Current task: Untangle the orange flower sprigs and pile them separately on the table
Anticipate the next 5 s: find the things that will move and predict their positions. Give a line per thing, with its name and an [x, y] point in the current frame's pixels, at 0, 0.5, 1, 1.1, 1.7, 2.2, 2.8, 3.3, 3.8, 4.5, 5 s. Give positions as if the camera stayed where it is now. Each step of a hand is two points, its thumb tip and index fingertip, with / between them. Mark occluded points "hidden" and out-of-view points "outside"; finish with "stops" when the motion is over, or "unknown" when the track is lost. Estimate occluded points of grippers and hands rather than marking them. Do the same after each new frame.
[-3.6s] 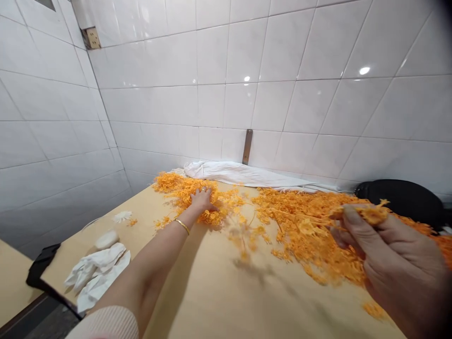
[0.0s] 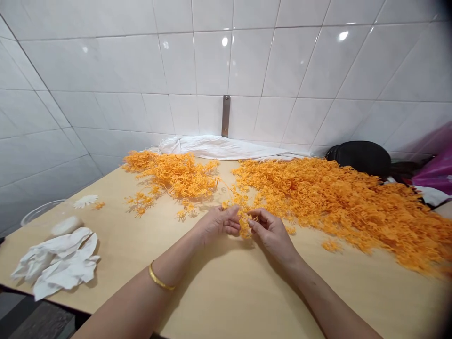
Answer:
tangled orange flower sprig: [244, 223] [236, 228] [227, 228] [232, 227] [239, 224] [233, 225] [225, 215] [231, 218] [215, 213] [235, 216] [242, 214]
left hand: [238, 206]/[238, 215] [245, 219]/[245, 223] [242, 219]/[238, 225] [238, 212]/[238, 219] [233, 206]/[243, 211] [229, 206]/[230, 214] [221, 199]/[233, 205] [228, 201]/[237, 208] [219, 200]/[215, 208] [231, 201]/[244, 200] [236, 204]/[247, 204]
right hand: [249, 221]/[247, 217] [248, 217]/[249, 219] [293, 196]/[292, 207] [293, 195]/[293, 205] [236, 224]/[235, 224] [242, 218]/[244, 230] [273, 203]/[278, 205] [233, 229]/[229, 230] [239, 241]/[249, 252] [235, 224]/[235, 221] [242, 218]/[245, 218]

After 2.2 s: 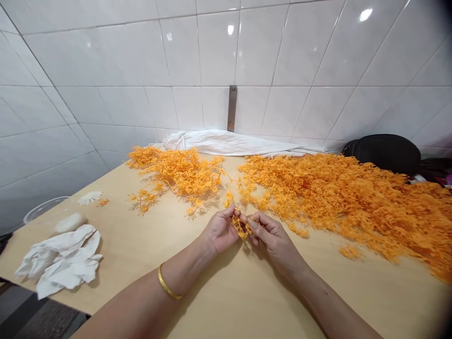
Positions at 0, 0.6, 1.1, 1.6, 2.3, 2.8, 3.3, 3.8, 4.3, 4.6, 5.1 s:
tangled orange flower sprig: [241, 227] [231, 215] [238, 219] [221, 213] [242, 217] [250, 215] [252, 216] [249, 227] [246, 237] [226, 210] [223, 207]
left hand: [235, 206]/[237, 214] [227, 198]/[240, 205] [235, 201]/[244, 208] [224, 199]/[220, 208] [238, 201]/[252, 200] [243, 204]/[256, 204] [248, 210]/[256, 209] [247, 216]/[248, 221] [254, 222]/[252, 226] [224, 193]/[226, 197] [223, 190]/[227, 195]
right hand: [250, 220]/[252, 233] [285, 204]/[290, 206] [241, 231]/[236, 232] [247, 247]/[259, 259] [243, 226]/[242, 222] [250, 220]/[253, 219] [248, 221]/[246, 220] [246, 238]/[251, 242] [258, 256]/[266, 262] [266, 231]/[266, 239] [255, 228]/[252, 220]

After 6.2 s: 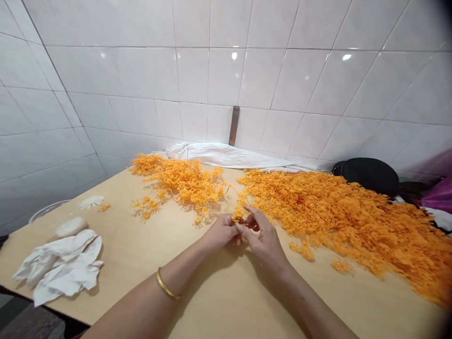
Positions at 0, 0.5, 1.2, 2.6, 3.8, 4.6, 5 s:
tangled orange flower sprig: [238, 219] [246, 230] [237, 230] [224, 224] [242, 233] [239, 233] [236, 232]
left hand: [249, 228]/[241, 236] [243, 218]/[247, 227] [249, 223]/[245, 234] [239, 219]/[235, 217] [252, 228]/[249, 234] [243, 223]/[239, 221] [245, 227]/[245, 224]
right hand: [242, 225]/[242, 208] [253, 225]/[254, 218] [248, 219]/[245, 226] [269, 208]/[274, 218] [249, 218]/[247, 227] [245, 222]/[246, 230] [245, 221]/[247, 230]

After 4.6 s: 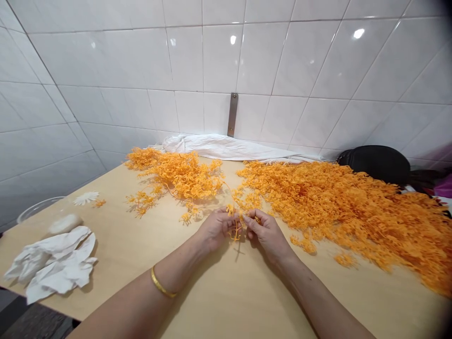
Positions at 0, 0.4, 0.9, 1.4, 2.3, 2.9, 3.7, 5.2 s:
tangled orange flower sprig: [237, 228] [234, 226] [233, 224] [229, 243] [239, 226] [241, 221] [219, 221] [235, 237]
left hand: [241, 217]/[237, 216] [243, 221]/[243, 219] [246, 218]/[235, 225] [239, 208]/[230, 221] [243, 224]/[242, 220] [244, 222]/[241, 228] [224, 200]/[215, 212] [243, 214]/[236, 212]
right hand: [243, 216]/[245, 224] [243, 215]/[245, 224] [241, 219]/[247, 228] [262, 212]/[265, 223] [247, 216]/[243, 217] [244, 218]/[243, 227] [311, 188]/[304, 205] [243, 254]/[243, 249]

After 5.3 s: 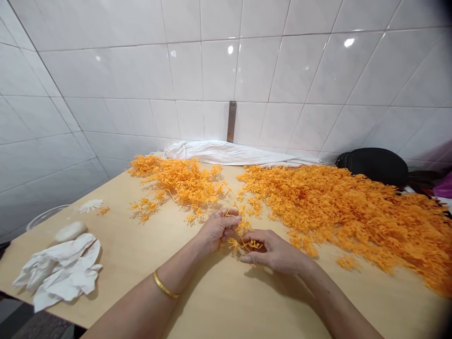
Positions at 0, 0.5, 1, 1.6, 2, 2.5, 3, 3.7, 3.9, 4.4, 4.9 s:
tangled orange flower sprig: [239, 241] [239, 248] [240, 243] [239, 234] [236, 241] [243, 247] [244, 250] [247, 248] [246, 250] [246, 251] [242, 244]
left hand: [244, 218]/[236, 217] [244, 225]/[236, 225] [242, 220]/[234, 220] [247, 217]/[241, 216] [245, 217]/[235, 221] [249, 228]/[243, 228] [241, 218]/[239, 216] [242, 215]/[237, 220] [245, 224]/[233, 221] [249, 232]/[241, 233] [246, 218]/[242, 220]
right hand: [242, 258]/[244, 256] [248, 219]/[246, 210] [243, 220]/[247, 226] [259, 202]/[263, 212] [292, 189]/[288, 199] [245, 218]/[242, 217] [247, 224]/[247, 228] [246, 219]/[244, 220] [245, 223]/[241, 219] [248, 221]/[244, 226] [248, 206]/[247, 213]

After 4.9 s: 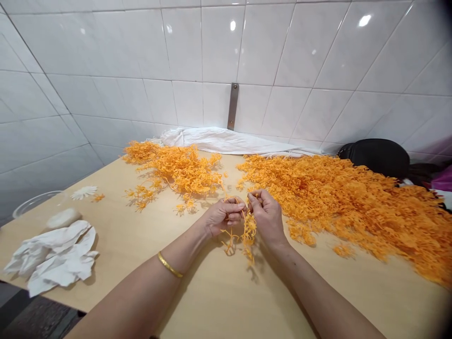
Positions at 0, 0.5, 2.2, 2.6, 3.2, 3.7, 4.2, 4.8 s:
tangled orange flower sprig: [242, 233] [238, 230] [242, 233] [240, 229] [263, 221] [243, 224] [236, 221] [237, 222]
left hand: [247, 207]/[242, 209] [235, 202]/[233, 201] [242, 225]/[239, 220] [242, 218]/[243, 215] [254, 205]/[251, 206] [240, 204]/[239, 201] [240, 201]/[237, 204] [245, 206]/[243, 209]
right hand: [249, 195]/[247, 202] [275, 192]/[276, 182] [248, 202]/[250, 213] [286, 190]/[287, 185] [208, 253]/[183, 250] [258, 204]/[257, 190] [239, 220]/[243, 211] [246, 207]/[248, 215]

